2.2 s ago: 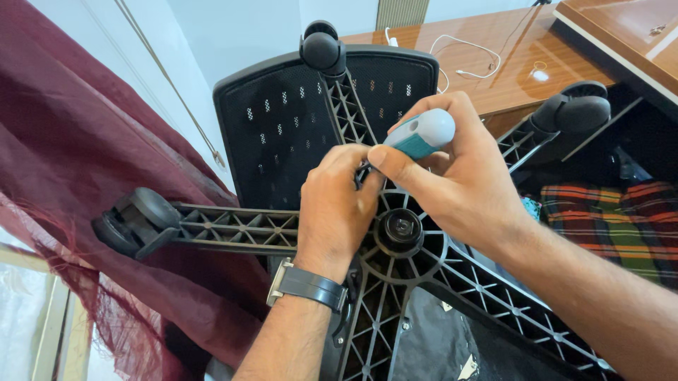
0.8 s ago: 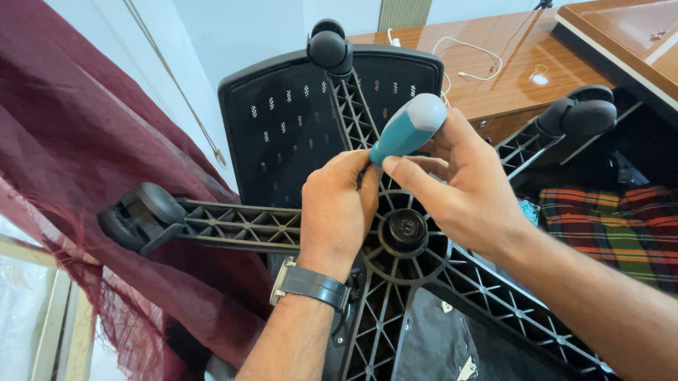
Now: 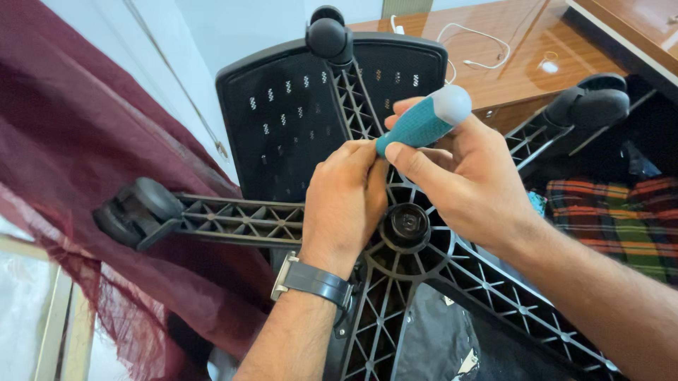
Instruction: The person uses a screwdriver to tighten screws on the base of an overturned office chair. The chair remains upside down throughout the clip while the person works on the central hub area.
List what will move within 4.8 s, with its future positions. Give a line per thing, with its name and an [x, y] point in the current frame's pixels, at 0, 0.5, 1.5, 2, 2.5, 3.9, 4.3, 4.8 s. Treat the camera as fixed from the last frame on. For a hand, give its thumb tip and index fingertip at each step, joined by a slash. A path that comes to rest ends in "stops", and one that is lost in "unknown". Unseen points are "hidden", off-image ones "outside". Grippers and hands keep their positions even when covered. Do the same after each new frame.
right hand: [396, 153]/[402, 116] [400, 148]/[417, 120] [403, 163]/[408, 120] [397, 160]/[404, 125] [399, 163]/[404, 122] [408, 147]/[432, 97] [406, 150]/[429, 104] [394, 155]/[407, 107]

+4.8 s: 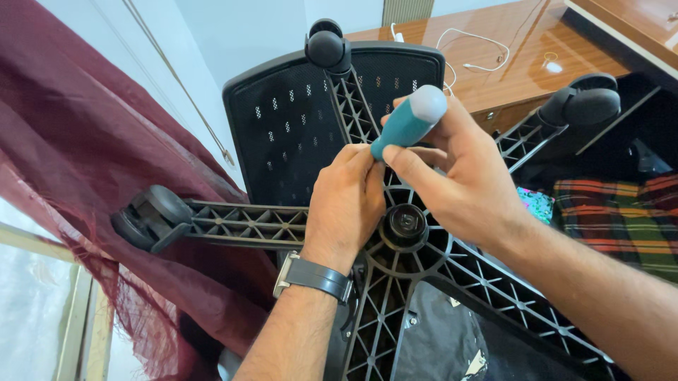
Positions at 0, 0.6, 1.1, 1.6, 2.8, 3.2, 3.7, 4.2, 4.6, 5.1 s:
teal and gray screwdriver: [402, 129] [409, 127] [427, 133] [425, 135] [412, 129] [420, 130] [416, 130] [412, 138] [408, 128] [411, 147]
left hand: [380, 160]/[386, 154] [384, 157]/[387, 148] [397, 163]/[390, 147] [392, 161]/[390, 150] [385, 160]/[388, 150] [385, 162]/[387, 149] [384, 159]/[387, 148] [387, 163]/[391, 150] [381, 163]/[388, 151] [391, 168]/[397, 148]
right hand: [391, 156]/[403, 110] [394, 154]/[405, 111] [403, 159]/[413, 123] [400, 158]/[403, 135] [407, 156]/[415, 116] [413, 154]/[420, 107] [409, 155]/[418, 113] [405, 161]/[416, 111] [414, 158]/[419, 111] [396, 175]/[405, 129]

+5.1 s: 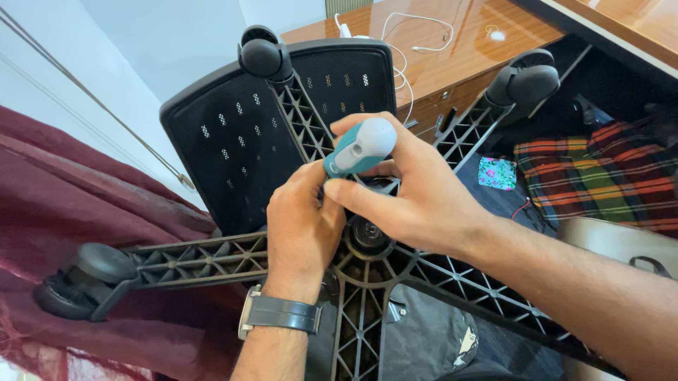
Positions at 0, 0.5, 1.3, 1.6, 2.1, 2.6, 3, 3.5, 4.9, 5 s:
left hand: [339, 176]/[342, 154] [332, 179]/[339, 156] [333, 176]/[336, 160] [332, 175]/[335, 162] [332, 174]/[332, 156] [335, 182]/[331, 163] [334, 177]/[328, 163] [329, 174]/[334, 163] stops
right hand: [341, 187]/[344, 135] [337, 187]/[340, 142] [331, 181]/[331, 136] [337, 188]/[330, 135] [334, 179]/[338, 133] [341, 179]/[346, 132] [337, 186]/[337, 140] [340, 180]/[341, 135] [331, 190]/[338, 146] [333, 194]/[329, 144]

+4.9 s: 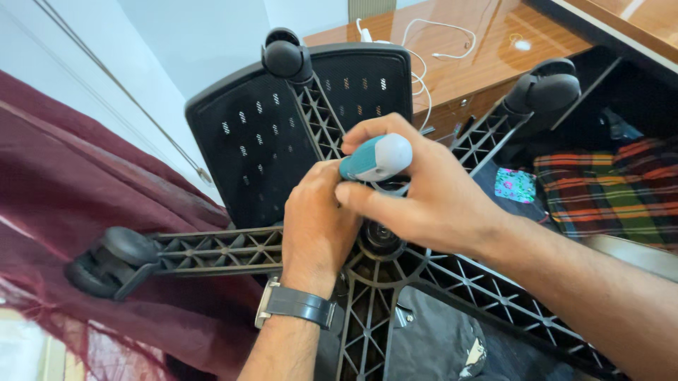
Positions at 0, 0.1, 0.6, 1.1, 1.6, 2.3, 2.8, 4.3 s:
teal and gray screwdriver: [368, 161] [367, 164] [358, 135] [367, 125] [355, 133] [367, 151] [377, 156] [377, 169]
left hand: [354, 183]/[353, 166] [353, 182]/[351, 170] [340, 171]/[342, 165] [358, 165]/[351, 142] [352, 171]/[340, 130] [350, 170]/[343, 153] [357, 178]/[358, 162] [357, 188]/[354, 161]
right hand: [347, 191]/[355, 148] [350, 194]/[347, 146] [345, 167]/[362, 135] [338, 154]/[343, 119] [343, 159]/[343, 130] [333, 182]/[332, 144] [350, 189]/[354, 152] [356, 196]/[357, 156]

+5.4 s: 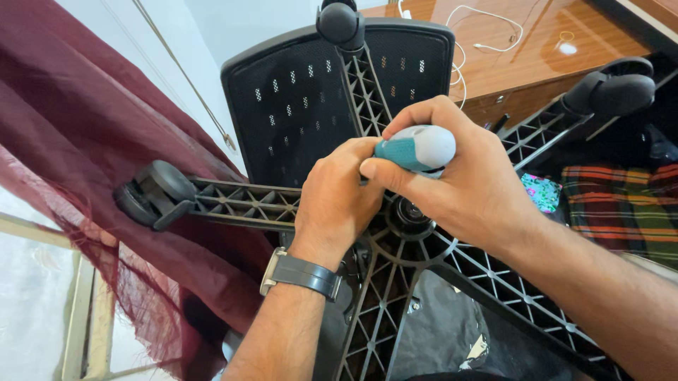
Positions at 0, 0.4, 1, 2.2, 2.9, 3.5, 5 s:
right hand: [378, 172]/[392, 133] [378, 178]/[392, 135] [390, 179]/[393, 127] [378, 171]/[391, 132] [388, 173]/[392, 123] [384, 176]/[404, 119] [380, 173]/[389, 130]

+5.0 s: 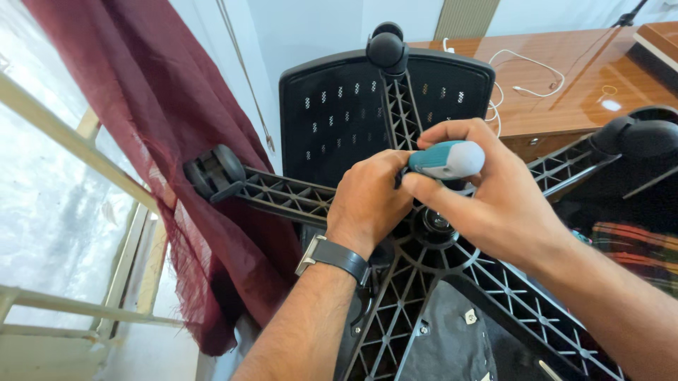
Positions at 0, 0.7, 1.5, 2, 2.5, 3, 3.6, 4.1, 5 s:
teal and gray screwdriver: [438, 161] [438, 160] [436, 166] [467, 130] [441, 163] [454, 140] [435, 164] [439, 174] [471, 161]
left hand: [416, 179]/[420, 157] [416, 182]/[421, 158] [414, 180]/[420, 154] [422, 175]/[422, 163] [416, 177]/[420, 160] [425, 194]/[424, 181] [421, 201]/[421, 197] [420, 203]/[424, 187] [424, 201]/[423, 201]
right hand: [415, 181]/[427, 145] [415, 178]/[428, 148] [422, 179]/[434, 155] [427, 163]/[434, 142] [414, 180]/[419, 160] [422, 172]/[435, 164] [436, 189]/[426, 168] [426, 204]/[426, 185] [424, 188]/[435, 175]

